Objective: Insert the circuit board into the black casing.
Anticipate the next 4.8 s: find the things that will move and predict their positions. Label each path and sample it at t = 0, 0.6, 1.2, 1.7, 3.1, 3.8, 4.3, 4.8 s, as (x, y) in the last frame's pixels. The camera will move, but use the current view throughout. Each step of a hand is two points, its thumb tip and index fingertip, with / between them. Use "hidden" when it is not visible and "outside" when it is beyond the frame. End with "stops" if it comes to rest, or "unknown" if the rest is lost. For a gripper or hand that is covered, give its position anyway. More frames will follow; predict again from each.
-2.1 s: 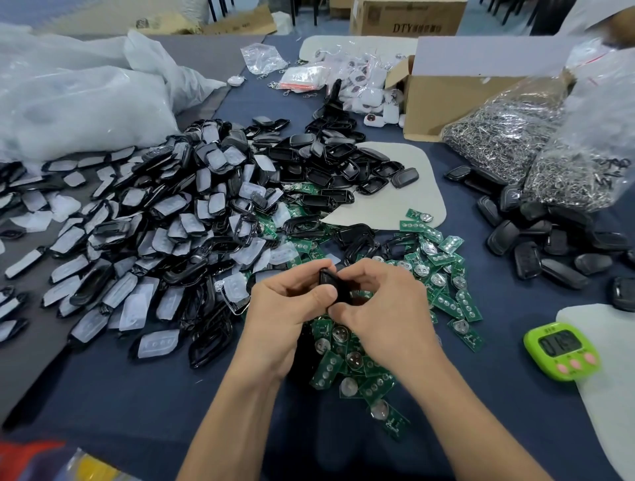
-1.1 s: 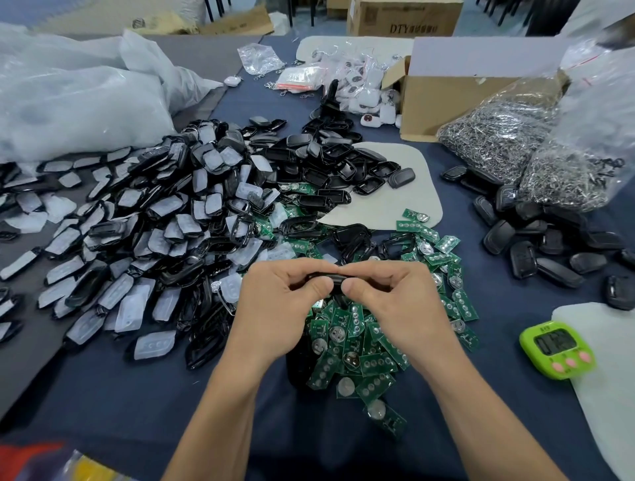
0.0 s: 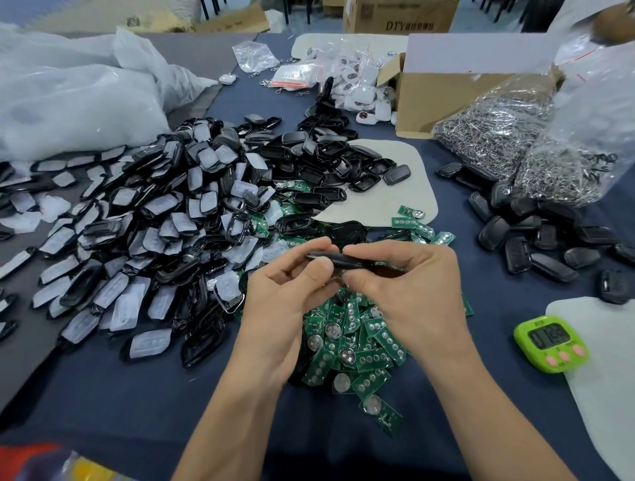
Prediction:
black key fob casing: (342, 263) (335, 260) (329, 249) (328, 259) (345, 259) (334, 270) (327, 265) (344, 281)
black cover with gray button pad: (342, 259) (335, 256) (331, 246) (331, 257) (347, 255) (337, 269) (345, 262) (355, 282)
green circuit board: hidden hidden hidden hidden hidden hidden (329, 266) (321, 279)
left hand: (337, 263)/(333, 244) (327, 262)/(329, 236) (331, 254)/(315, 222) (329, 267)/(327, 230) (333, 271)/(321, 233) (331, 286)/(334, 247) (336, 276)/(325, 241) (340, 297)/(363, 254)
right hand: (339, 274)/(342, 249) (338, 273)/(345, 248) (331, 266)/(340, 247) (336, 276)/(338, 260) (350, 278)/(343, 263) (328, 298)/(337, 270) (359, 286)/(355, 268) (345, 284)/(335, 276)

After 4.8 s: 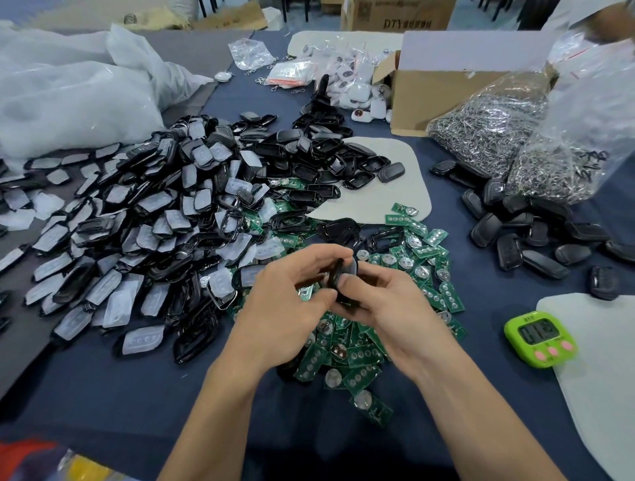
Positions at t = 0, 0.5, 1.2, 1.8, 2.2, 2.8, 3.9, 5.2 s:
black key fob casing: (335, 277) (302, 286) hidden hidden (326, 280) (314, 276) (335, 279) (350, 285)
black cover with gray button pad: (347, 278) (366, 274) (339, 288) (348, 292) (361, 272) (346, 274) (346, 276) (353, 283)
green circuit board: (313, 275) (307, 286) hidden hidden hidden (314, 276) hidden hidden
left hand: (331, 293)/(354, 250) (303, 295)/(306, 269) (335, 277)/(336, 266) (330, 274)/(335, 251) (319, 284)/(320, 273) (299, 268)/(304, 259) (328, 274)/(341, 266) (338, 263)/(343, 261)
right hand: (337, 280)/(327, 272) (360, 283)/(349, 270) (351, 290)/(342, 281) (350, 289)/(335, 284) (366, 281)/(351, 263) (338, 287)/(343, 270) (338, 294)/(342, 271) (345, 297)/(329, 263)

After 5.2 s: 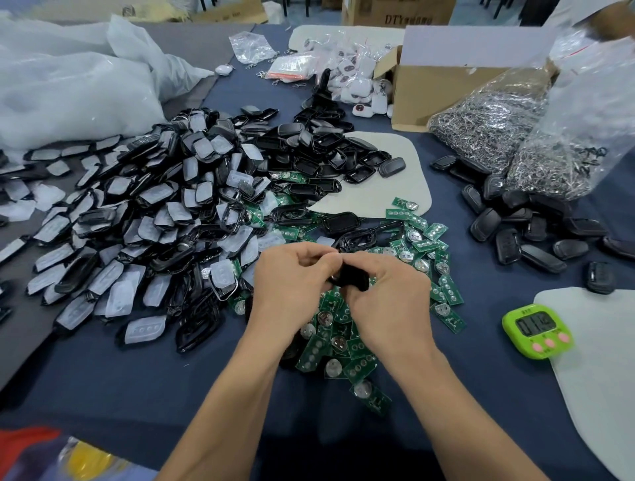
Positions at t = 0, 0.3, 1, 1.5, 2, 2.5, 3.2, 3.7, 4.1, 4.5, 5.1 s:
black key fob casing: (351, 277) (359, 263) (342, 255) (339, 252) (353, 260) (339, 267) (346, 248) (348, 256) (362, 260) (361, 261) (355, 259)
black cover with gray button pad: (354, 275) (361, 261) (344, 252) (341, 250) (355, 258) (340, 265) (349, 248) (351, 255) (362, 257) (361, 257) (355, 255)
left hand: (339, 255)/(345, 253) (345, 250)/(357, 242) (341, 257)/(341, 233) (339, 260)/(335, 238) (337, 249)/(339, 239) (328, 247)/(335, 239) (344, 227)/(363, 235) (336, 223)/(366, 233) (370, 265)/(370, 231) (371, 259)/(379, 231) (353, 266)/(358, 236)
right hand: (346, 288)/(330, 254) (361, 281)/(345, 246) (339, 282)/(340, 246) (336, 279)/(335, 239) (341, 273)/(333, 237) (342, 267)/(334, 254) (344, 261)/(340, 246) (344, 269)/(338, 261) (353, 270)/(347, 254) (349, 268)/(348, 247) (356, 272)/(357, 247)

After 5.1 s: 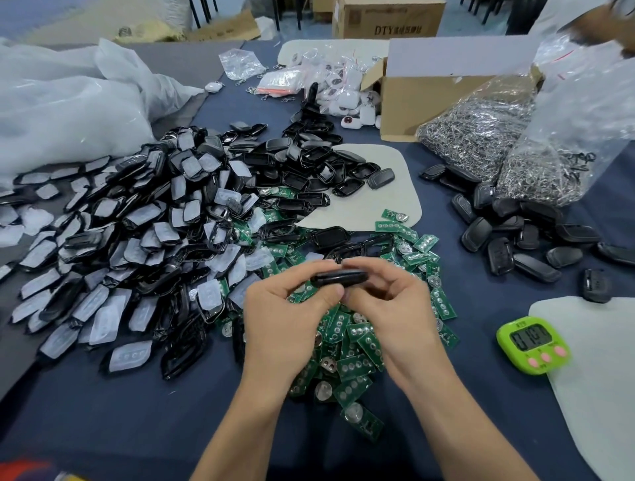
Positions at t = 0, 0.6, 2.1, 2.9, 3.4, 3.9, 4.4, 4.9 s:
black key fob casing: (339, 279) (326, 283) hidden hidden hidden hidden hidden hidden
black cover with gray button pad: (339, 275) (326, 279) hidden hidden hidden hidden hidden hidden
green circuit board: hidden hidden hidden hidden (373, 278) (344, 267) (348, 229) (346, 223)
black key fob casing: hidden hidden hidden hidden hidden (278, 220) (293, 203) (326, 209)
left hand: (338, 285)/(340, 256) (343, 298)/(332, 256) (273, 236)/(279, 231) (322, 232)/(324, 220) (267, 235)/(280, 215) (256, 213)/(261, 240) (280, 203)/(289, 188) (316, 209)/(319, 201)
right hand: (341, 292)/(341, 266) (317, 305)/(300, 278) (405, 273)/(393, 273) (378, 291)/(359, 288) (369, 276)/(370, 270) (343, 268)/(338, 254) (346, 233)/(338, 228) (343, 230)/(341, 217)

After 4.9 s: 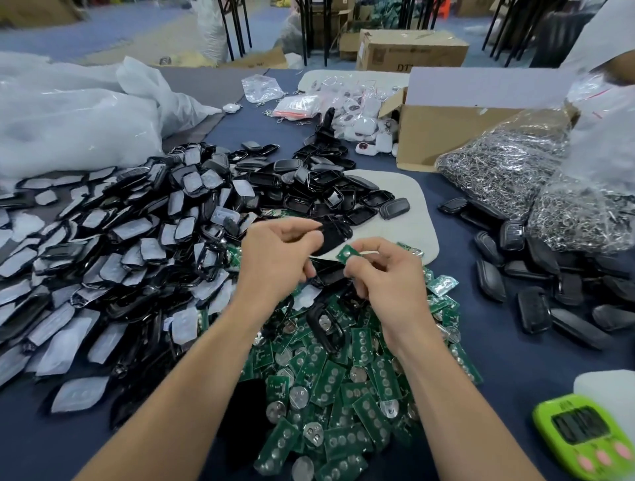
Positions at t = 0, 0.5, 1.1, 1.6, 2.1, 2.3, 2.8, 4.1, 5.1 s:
green circuit board: (349, 256) (358, 245) (366, 253) (344, 268) (356, 259) (353, 256) (349, 257) (342, 253) (121, 203)
black key fob casing: (328, 237) (340, 247) (334, 249) (322, 271) (341, 251) (337, 242) (344, 249) (340, 253) (119, 202)
left hand: (317, 237)/(322, 228) (326, 260)/(336, 231) (312, 248)/(318, 225) (330, 250)/(329, 239) (331, 264)/(339, 246) (325, 259)/(329, 245) (329, 267)/(341, 249) (336, 263)/(341, 250) (143, 207)/(138, 207)
right hand: (346, 263)/(344, 248) (361, 255)/(365, 246) (364, 247)/(356, 232) (340, 265)/(335, 260) (351, 254)/(347, 248) (350, 258)/(348, 243) (355, 252)/(355, 245) (342, 256)/(339, 251) (204, 220)/(185, 242)

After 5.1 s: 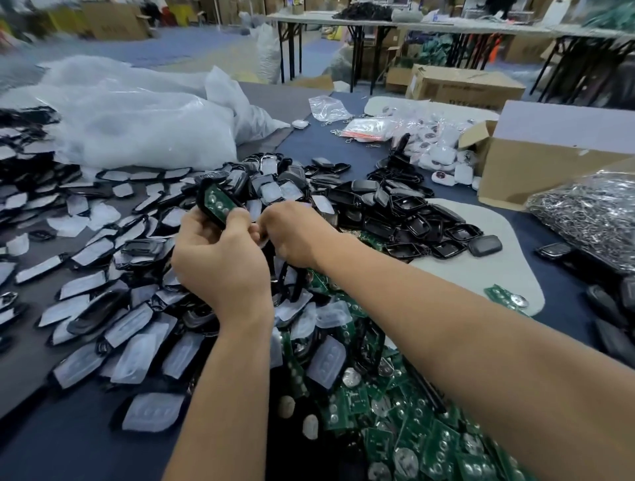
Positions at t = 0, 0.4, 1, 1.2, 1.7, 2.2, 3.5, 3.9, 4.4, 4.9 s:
green circuit board: (219, 203) (293, 223) (390, 268) (384, 264) (386, 265) (386, 266) (392, 271) (390, 269) (386, 262) (392, 272)
black key fob casing: (217, 202) (292, 223) (390, 266) (383, 263) (385, 264) (386, 264) (392, 270) (389, 268) (385, 261) (391, 271)
black cover with gray button pad: hidden (387, 256) (425, 284) (423, 278) (428, 275) (422, 276) (433, 275) (436, 277) (431, 272) (444, 282)
left hand: (239, 211)/(234, 210) (319, 232)/(311, 224) (419, 283)/(409, 297) (411, 277)/(399, 290) (416, 278)/(415, 288) (411, 284)/(403, 305) (425, 283)/(403, 303) (422, 281)/(387, 299) (416, 271)/(400, 289) (426, 279)/(395, 300)
right hand: (284, 231)/(266, 253) (378, 269)/(374, 248) (418, 302)/(424, 253) (421, 297)/(426, 274) (425, 290)/(433, 273) (424, 289)/(428, 267) (435, 282)/(431, 276) (440, 283)/(440, 283) (432, 278)/(430, 277) (447, 279)/(443, 286)

